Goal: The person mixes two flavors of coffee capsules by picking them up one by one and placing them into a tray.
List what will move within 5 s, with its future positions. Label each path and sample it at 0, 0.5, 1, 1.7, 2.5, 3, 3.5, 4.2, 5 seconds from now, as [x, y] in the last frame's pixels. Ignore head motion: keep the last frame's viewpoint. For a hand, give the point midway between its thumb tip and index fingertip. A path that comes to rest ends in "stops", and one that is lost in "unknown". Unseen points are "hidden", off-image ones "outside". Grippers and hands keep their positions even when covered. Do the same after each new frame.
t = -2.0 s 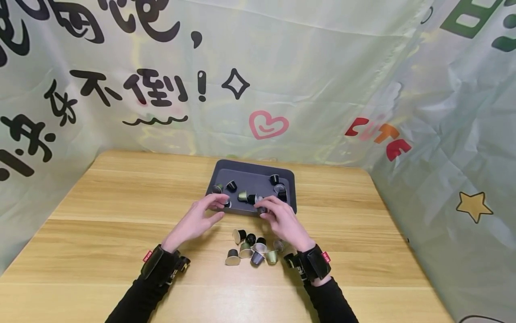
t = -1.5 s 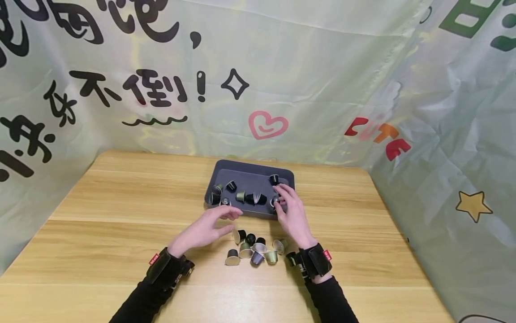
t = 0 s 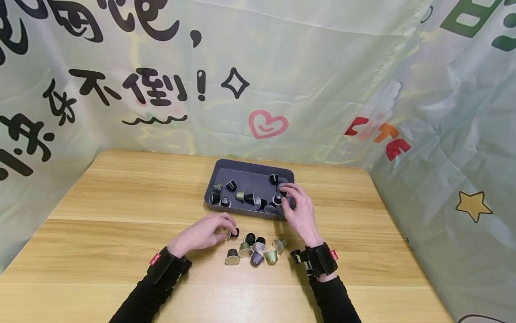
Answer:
black coffee capsule: [232, 233] [226, 232] [225, 230] [228, 217] [222, 204] [249, 204] stops
left hand: [234, 238] [229, 240] [229, 239] [233, 225] [228, 210] [230, 208] [234, 213] [238, 220] [240, 226]
right hand: [286, 194] [285, 195] [285, 195] [284, 195] [283, 196] [282, 197] [282, 197] [278, 201] [269, 210]

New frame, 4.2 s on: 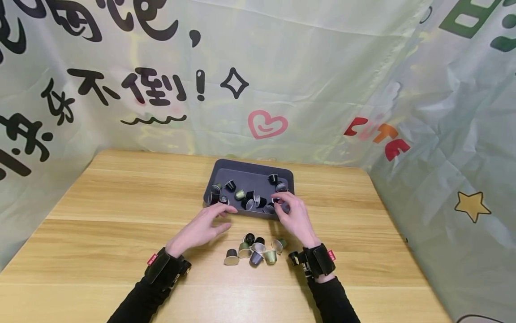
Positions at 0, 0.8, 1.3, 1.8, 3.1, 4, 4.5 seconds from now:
brown coffee capsule: [231, 257] [231, 257] [231, 257] [231, 257] [232, 257] [235, 191] [233, 200]
left hand: [237, 221] [239, 226] [239, 229] [240, 246] [236, 260] [240, 192] [225, 194]
right hand: [278, 201] [268, 210] [270, 209] [272, 208] [272, 208] [272, 207] [263, 220]

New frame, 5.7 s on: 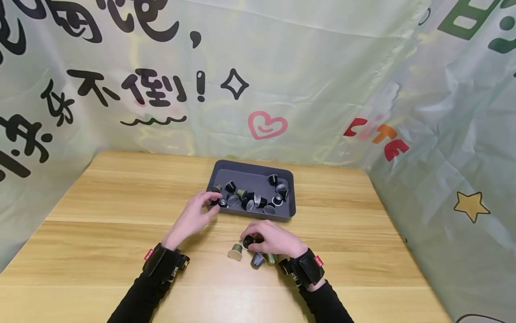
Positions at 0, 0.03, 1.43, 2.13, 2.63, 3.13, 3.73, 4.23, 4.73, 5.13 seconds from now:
black coffee capsule: [248, 241] [247, 241] [250, 219] [266, 203] [255, 207] stops
left hand: [224, 203] [224, 203] [224, 205] [228, 208] [231, 213] [233, 214] [240, 221] [242, 226] [242, 230] [245, 241]
right hand: [248, 246] [248, 246] [255, 220] [272, 203] [269, 207] [267, 209] [266, 210] [266, 210] [266, 212] [262, 218]

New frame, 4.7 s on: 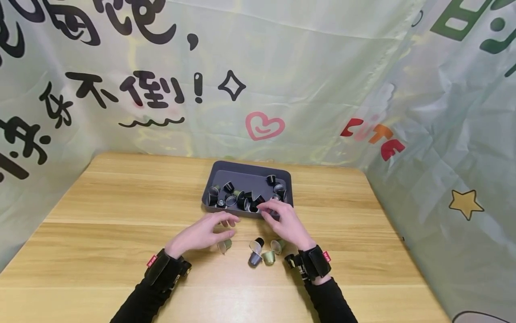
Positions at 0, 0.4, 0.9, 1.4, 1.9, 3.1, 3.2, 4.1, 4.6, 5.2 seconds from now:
olive green coffee capsule: [225, 245] hidden hidden hidden [227, 245] [226, 246] [226, 246] [224, 249] [224, 247] [222, 235]
left hand: [240, 230] [243, 241] [242, 243] [242, 246] [240, 249] [239, 250] [239, 250] [237, 254] [236, 248] [231, 235]
right hand: [264, 212] [260, 218] [258, 223] [259, 222] [259, 221] [258, 222] stops

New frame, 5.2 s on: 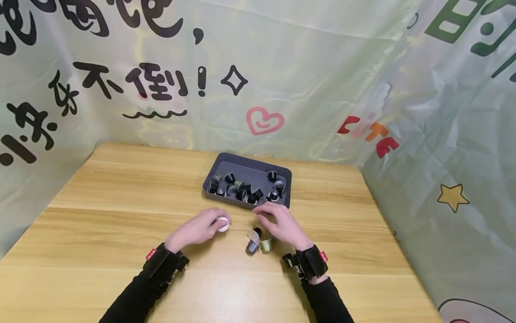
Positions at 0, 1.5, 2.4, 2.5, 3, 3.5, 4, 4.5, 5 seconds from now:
olive green coffee capsule: [223, 223] [233, 190] stops
olive green coffee capsule: hidden [272, 236] [271, 193] [271, 188] [267, 190] stops
left hand: [231, 224] [223, 203] [227, 209] [228, 209] [232, 213] unknown
right hand: [259, 215] [273, 238] [272, 194] [272, 190] [270, 186] [270, 222] [269, 245] stops

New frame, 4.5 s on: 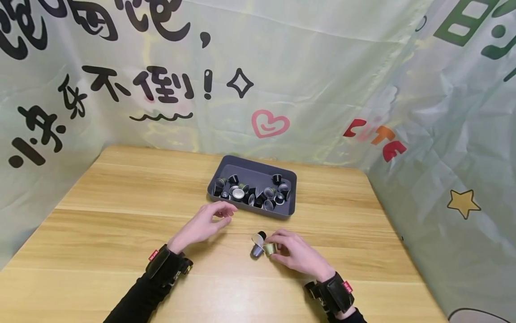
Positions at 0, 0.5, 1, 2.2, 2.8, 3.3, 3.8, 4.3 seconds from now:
light green coffee capsule: [271, 249] [272, 247] [280, 217] [282, 207] stops
black coffee capsule: [260, 238] [260, 238] [260, 238] [271, 238] [272, 236] [267, 199] [250, 176] [250, 176]
left hand: [237, 217] [237, 218] [243, 224] [275, 248] [276, 248] [268, 210] [238, 194] [219, 196]
right hand: [271, 252] [271, 252] [281, 222] [294, 205] [293, 206] [290, 211] [276, 235] [265, 263]

